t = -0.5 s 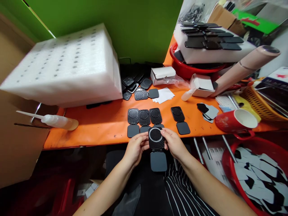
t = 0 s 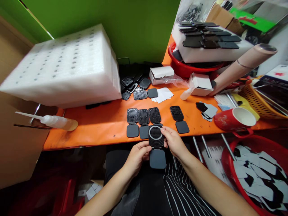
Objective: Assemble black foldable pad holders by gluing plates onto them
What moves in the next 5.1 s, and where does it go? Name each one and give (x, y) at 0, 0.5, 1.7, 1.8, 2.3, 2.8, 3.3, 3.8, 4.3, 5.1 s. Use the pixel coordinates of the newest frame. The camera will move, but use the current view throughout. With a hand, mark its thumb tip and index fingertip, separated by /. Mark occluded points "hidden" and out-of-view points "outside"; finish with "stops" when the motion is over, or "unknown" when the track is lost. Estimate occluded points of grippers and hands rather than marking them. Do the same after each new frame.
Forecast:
black foldable pad holder: (157, 148) (158, 147) (135, 126) (134, 127) (133, 129) (137, 136) (144, 137) (144, 138) (149, 144) (146, 136)
black adhesive sheet with white backing: hidden hidden hidden hidden hidden (158, 134) (159, 149) (160, 145) (166, 158) (160, 146)
black cover plate with embossed circle: hidden hidden hidden hidden hidden hidden hidden (166, 130) (162, 129) (179, 115)
left hand: (153, 147)/(157, 143) (155, 147)/(159, 144) (141, 130)/(138, 125) (140, 131)/(137, 125) (139, 133)/(136, 127) (142, 134)/(143, 133) (149, 135)/(151, 134) (148, 137)/(149, 137) (154, 145)/(156, 144) (151, 135)/(151, 131)
right hand: (160, 128)/(158, 133) (161, 128)/(159, 132) (171, 107)/(166, 105) (166, 102)/(163, 99) (155, 99)/(156, 96) (162, 124)/(159, 115) (160, 136)/(159, 131) (175, 125)/(172, 132) (165, 132)/(159, 131) (179, 119)/(181, 121)

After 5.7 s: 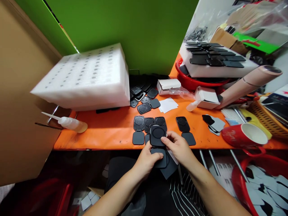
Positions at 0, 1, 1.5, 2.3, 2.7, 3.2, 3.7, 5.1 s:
black foldable pad holder: (158, 148) (159, 149) (160, 148) (160, 149) (160, 149) (160, 151) (163, 154) (165, 142)
black cover plate with embossed circle: (158, 136) (158, 136) (159, 137) (158, 137) (157, 137) (158, 139) (160, 142) (165, 131)
left hand: (163, 155)/(161, 144) (164, 157)/(162, 145) (165, 156)/(163, 145) (161, 145)/(163, 140) (160, 145)/(161, 142) (162, 148)/(162, 146) (164, 151)/(163, 149) (167, 151)/(166, 146)
right hand: (162, 137)/(163, 140) (162, 138)/(162, 141) (162, 138)/(164, 142) (162, 139)/(165, 143) (158, 137)/(162, 130) (152, 137)/(157, 134) (156, 132)/(158, 135) (167, 126)/(165, 136)

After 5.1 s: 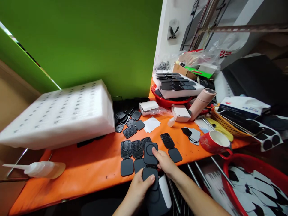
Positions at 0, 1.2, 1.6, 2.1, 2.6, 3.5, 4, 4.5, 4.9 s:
black foldable pad holder: (151, 166) (163, 143) (161, 151) (160, 153) stops
black adhesive sheet with white backing: (159, 196) (125, 172) (133, 169) (108, 161) (103, 158) stops
black cover plate with embossed circle: (151, 154) (161, 135) (157, 143) stops
small translucent glue bottle: (172, 121) (172, 121) (172, 121) (172, 121) (172, 121) (172, 121) (172, 121) (166, 124) (151, 131)
left hand: (155, 175)/(155, 169) (121, 167)/(120, 163) (128, 166)/(129, 160) (106, 161)/(104, 158) (131, 168)/(133, 159) (176, 171)/(174, 154) (173, 170)/(174, 159) (156, 174)/(155, 159) (155, 170)/(154, 159)
right hand: (152, 148)/(152, 159) (160, 132)/(159, 133) (158, 141)/(157, 137) (174, 136)/(174, 136) (180, 133)/(179, 134) (164, 141)/(169, 131) (174, 127)/(176, 124) (165, 120)/(165, 121) (146, 128)/(147, 130)

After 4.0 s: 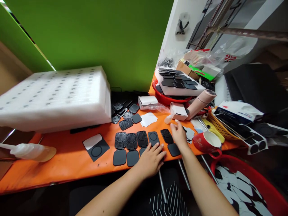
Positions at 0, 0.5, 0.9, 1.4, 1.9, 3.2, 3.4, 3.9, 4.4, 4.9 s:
small translucent glue bottle: (169, 119) (163, 120) (147, 125) (146, 125) (146, 124) (152, 130) (152, 130) (141, 132) (142, 131) (136, 126)
left hand: (164, 164)/(166, 153) (148, 166)/(148, 152) (147, 162)/(148, 152) stops
right hand: (171, 124)/(173, 121) (163, 115)/(162, 117) (143, 122)/(143, 124) (141, 122)/(142, 124) (141, 121)/(142, 122) (147, 127)/(149, 128) (148, 126)/(150, 127) (135, 129)/(136, 133) (137, 127)/(138, 130) (129, 123)/(132, 124)

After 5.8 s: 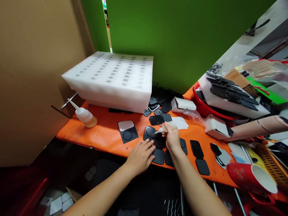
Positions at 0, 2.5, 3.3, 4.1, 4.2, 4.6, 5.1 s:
small translucent glue bottle: (167, 127) (197, 125) stops
thin metal ring: hidden hidden hidden (164, 60) (162, 93) (147, 130) (147, 130)
thin metal ring: hidden hidden hidden hidden hidden (144, 59) (146, 88)
left hand: (154, 156)/(156, 147) (151, 155)/(155, 147) (136, 68)/(138, 69) (143, 65)/(143, 66) (143, 65)/(143, 67) (142, 57)/(141, 60) (140, 76)/(140, 81)
right hand: (165, 121)/(163, 125) (211, 125)/(206, 125) (140, 69)/(142, 67) (170, 58)/(167, 66) (164, 90)/(163, 96) (149, 124)/(147, 127) (150, 121)/(148, 122)

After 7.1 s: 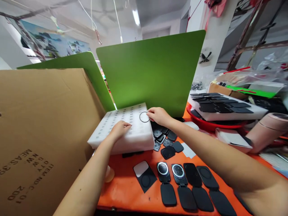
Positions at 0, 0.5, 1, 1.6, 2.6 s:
thin metal ring: (144, 117) (192, 169) stops
thin metal ring: hidden (149, 137) (182, 184) (192, 187) (223, 170)
left hand: (130, 127)/(131, 127) (144, 134)/(144, 136) (176, 176)/(176, 179) (188, 185)/(190, 187) (196, 195)/(194, 182)
right hand: (147, 114)/(147, 118) (192, 163)/(192, 167) (190, 164)/(189, 167) (198, 185)/(194, 187) (226, 164)/(221, 163)

